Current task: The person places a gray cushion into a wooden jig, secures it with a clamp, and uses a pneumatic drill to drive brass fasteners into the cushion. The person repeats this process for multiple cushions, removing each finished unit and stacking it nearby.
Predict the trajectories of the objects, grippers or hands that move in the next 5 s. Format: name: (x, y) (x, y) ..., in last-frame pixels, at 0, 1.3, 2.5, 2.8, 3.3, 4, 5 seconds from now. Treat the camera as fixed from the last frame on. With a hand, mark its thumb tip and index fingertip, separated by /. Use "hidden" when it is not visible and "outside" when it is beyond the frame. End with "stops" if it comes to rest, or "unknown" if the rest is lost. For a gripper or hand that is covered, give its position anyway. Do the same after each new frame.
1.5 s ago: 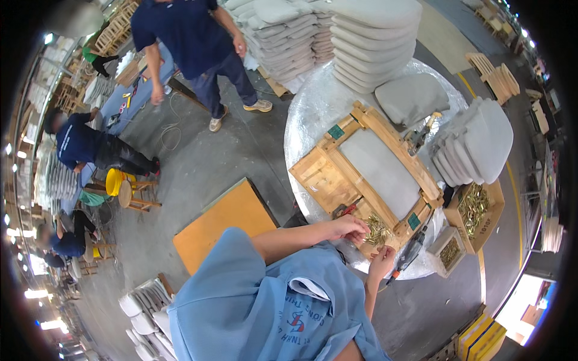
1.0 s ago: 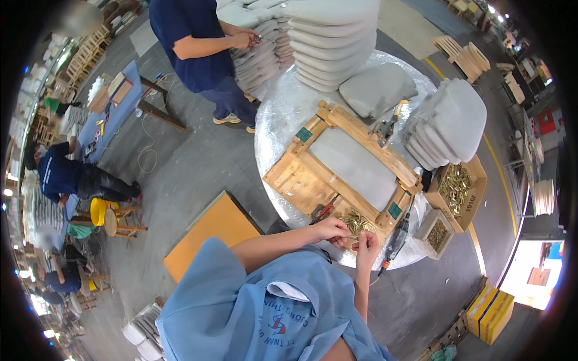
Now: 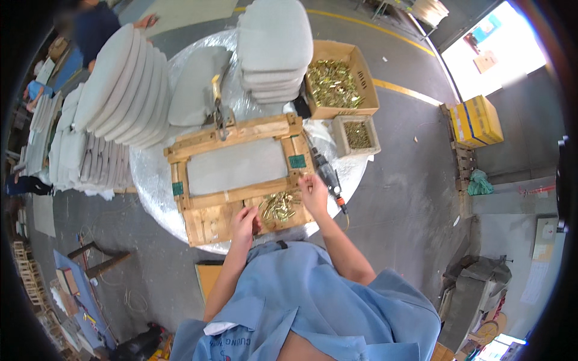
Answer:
gray pneumatic drill with orange collar: (328, 176) (328, 176) (328, 176) (328, 176) (327, 167) (329, 169) (295, 238)
small brass bracket: (250, 207) (201, 170) (182, 167) (183, 165) (175, 157) hidden hidden
small brass bracket: (303, 177) (296, 142) (294, 142) (295, 142) (294, 140) hidden hidden
left hand: (255, 208)/(257, 211) (202, 172)/(205, 176) (191, 168)/(189, 175) (192, 166)/(191, 174) (183, 214)/(184, 217) (225, 203)/(232, 205) (278, 218)/(284, 235)
right hand: (300, 180)/(304, 182) (290, 148)/(294, 144) (284, 147)/(292, 146) (285, 147)/(293, 147) (329, 176)/(340, 162) (327, 181)/(340, 168) (291, 245)/(298, 227)

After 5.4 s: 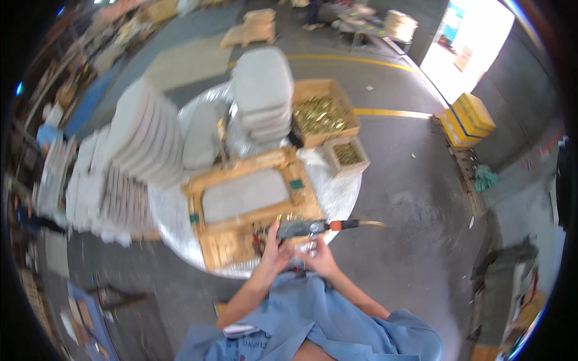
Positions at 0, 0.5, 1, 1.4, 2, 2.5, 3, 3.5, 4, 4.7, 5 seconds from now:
gray pneumatic drill with orange collar: (303, 228) (296, 241) (260, 233) (269, 234) (293, 241) (309, 233) (330, 234) (335, 234) (332, 230) (328, 223) (325, 216)
left hand: (272, 221)/(282, 243) (268, 258)/(277, 276) (246, 271)/(258, 278) (236, 264)/(243, 267) (231, 248)/(229, 251) (231, 238)/(235, 237) (242, 225)/(244, 220) (257, 225)/(257, 222) (257, 225)/(257, 221) (258, 223)/(259, 219) (262, 220)/(268, 221)
right hand: (296, 253)/(306, 242) (286, 245)/(289, 229) (249, 240)/(252, 223) (257, 241)/(262, 224) (276, 246)/(281, 232) (290, 237)/(296, 221) (314, 235)/(323, 218) (320, 233)/(330, 218) (319, 231)/(328, 215) (314, 225)/(323, 209) (310, 220)/(319, 205)

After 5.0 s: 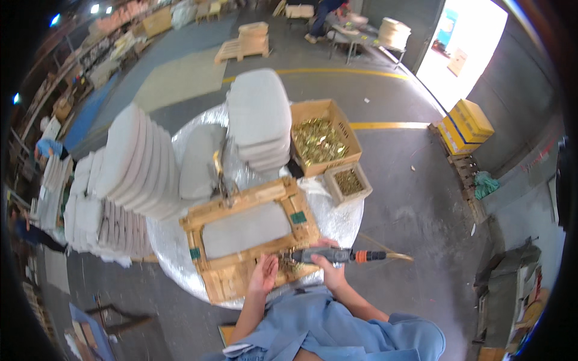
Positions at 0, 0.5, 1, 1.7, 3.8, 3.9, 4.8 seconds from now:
gray pneumatic drill with orange collar: (327, 255) (331, 206) (322, 200) (298, 204) (333, 269) (333, 270) (345, 273)
left hand: (262, 254)/(268, 254) (279, 219)/(279, 212) (283, 222)/(285, 207) (283, 218)/(285, 207) (267, 249)/(274, 247) (267, 250)/(274, 248) (274, 259)/(278, 260)
right hand: (312, 258)/(320, 242) (316, 207)/(326, 192) (306, 202)/(314, 187) (283, 205)/(288, 190) (316, 270)/(327, 256) (316, 271)/(328, 257) (330, 274)/(341, 260)

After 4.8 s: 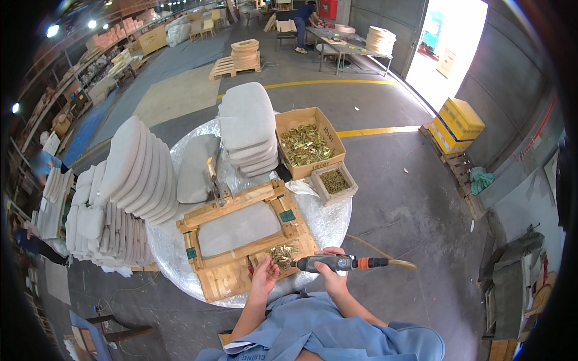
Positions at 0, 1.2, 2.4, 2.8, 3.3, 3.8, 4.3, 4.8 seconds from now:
gray pneumatic drill with orange collar: (331, 263) (335, 262) (299, 197) (284, 178) (283, 185) (279, 261) (254, 270) (266, 283)
left hand: (266, 257)/(269, 259) (275, 271)/(274, 273) (259, 224)/(258, 226) (258, 225)/(258, 229) (255, 225)/(254, 227) (231, 246)/(245, 247) (221, 252)/(230, 256) (227, 262)/(233, 265)
right hand: (316, 264)/(326, 250) (336, 255)/(335, 251) (286, 198)/(293, 186) (272, 188)/(277, 177) (269, 193)/(276, 181) (263, 259)/(276, 246) (237, 269)/(250, 256) (254, 280)/(269, 266)

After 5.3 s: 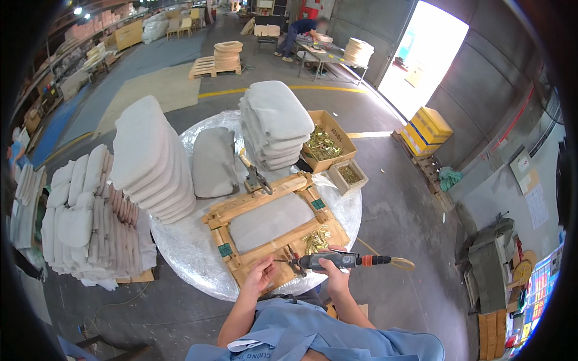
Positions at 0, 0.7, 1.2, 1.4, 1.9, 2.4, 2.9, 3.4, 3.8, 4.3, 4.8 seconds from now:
gray pneumatic drill with orange collar: (333, 261) (331, 260) (327, 252) (322, 248) (320, 222) (274, 213) (251, 210) (247, 214) (228, 205) (237, 208) (271, 233)
left hand: (268, 259)/(271, 257) (267, 260)/(269, 259) (263, 256)/(266, 256) (259, 255)/(261, 255) (229, 237)/(224, 233) (236, 238)/(232, 232) (238, 238)/(234, 233) (239, 239)/(235, 234) (238, 241)/(233, 233) (216, 246)/(219, 244) (208, 244)/(223, 231)
right hand: (322, 262)/(330, 247) (320, 261)/(329, 247) (319, 251)/(326, 240) (318, 245)/(321, 238) (311, 221)/(317, 210) (260, 220)/(264, 202) (237, 218)/(240, 202) (234, 221)/(237, 207) (220, 216)/(221, 202) (227, 218)/(228, 204) (257, 239)/(260, 219)

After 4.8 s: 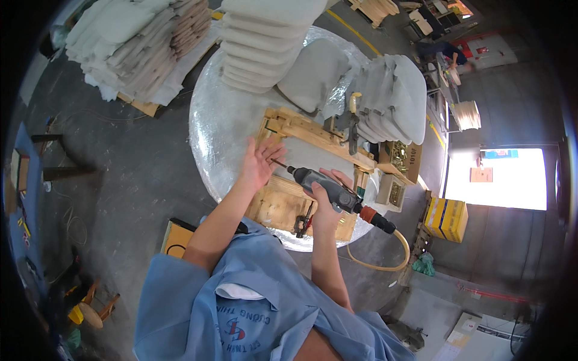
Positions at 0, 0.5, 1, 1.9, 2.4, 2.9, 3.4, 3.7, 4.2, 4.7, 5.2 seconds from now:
gray pneumatic drill with orange collar: (332, 192) (338, 197) (338, 203) (346, 208) (359, 190) (329, 148) (306, 123) (357, 195) (351, 243) (360, 202) hidden
left hand: (251, 137)/(274, 138) (269, 152)/(273, 158) (271, 158)/(272, 158) (269, 170)/(269, 173) (275, 146)/(264, 131) (278, 154)/(266, 132) (277, 153)/(266, 131) (275, 152)/(264, 131) (269, 151)/(257, 131) (264, 153)/(251, 134) (268, 155)/(253, 136)
right hand: (315, 185)/(334, 170) (321, 188)/(342, 178) (323, 193)/(341, 184) (336, 201)/(348, 191) (345, 179)/(360, 172) (310, 141)/(326, 131) (291, 129)/(301, 119) (356, 193)/(361, 187) (363, 247)/(355, 236) (360, 214)/(353, 208) (364, 108)/(357, 102)

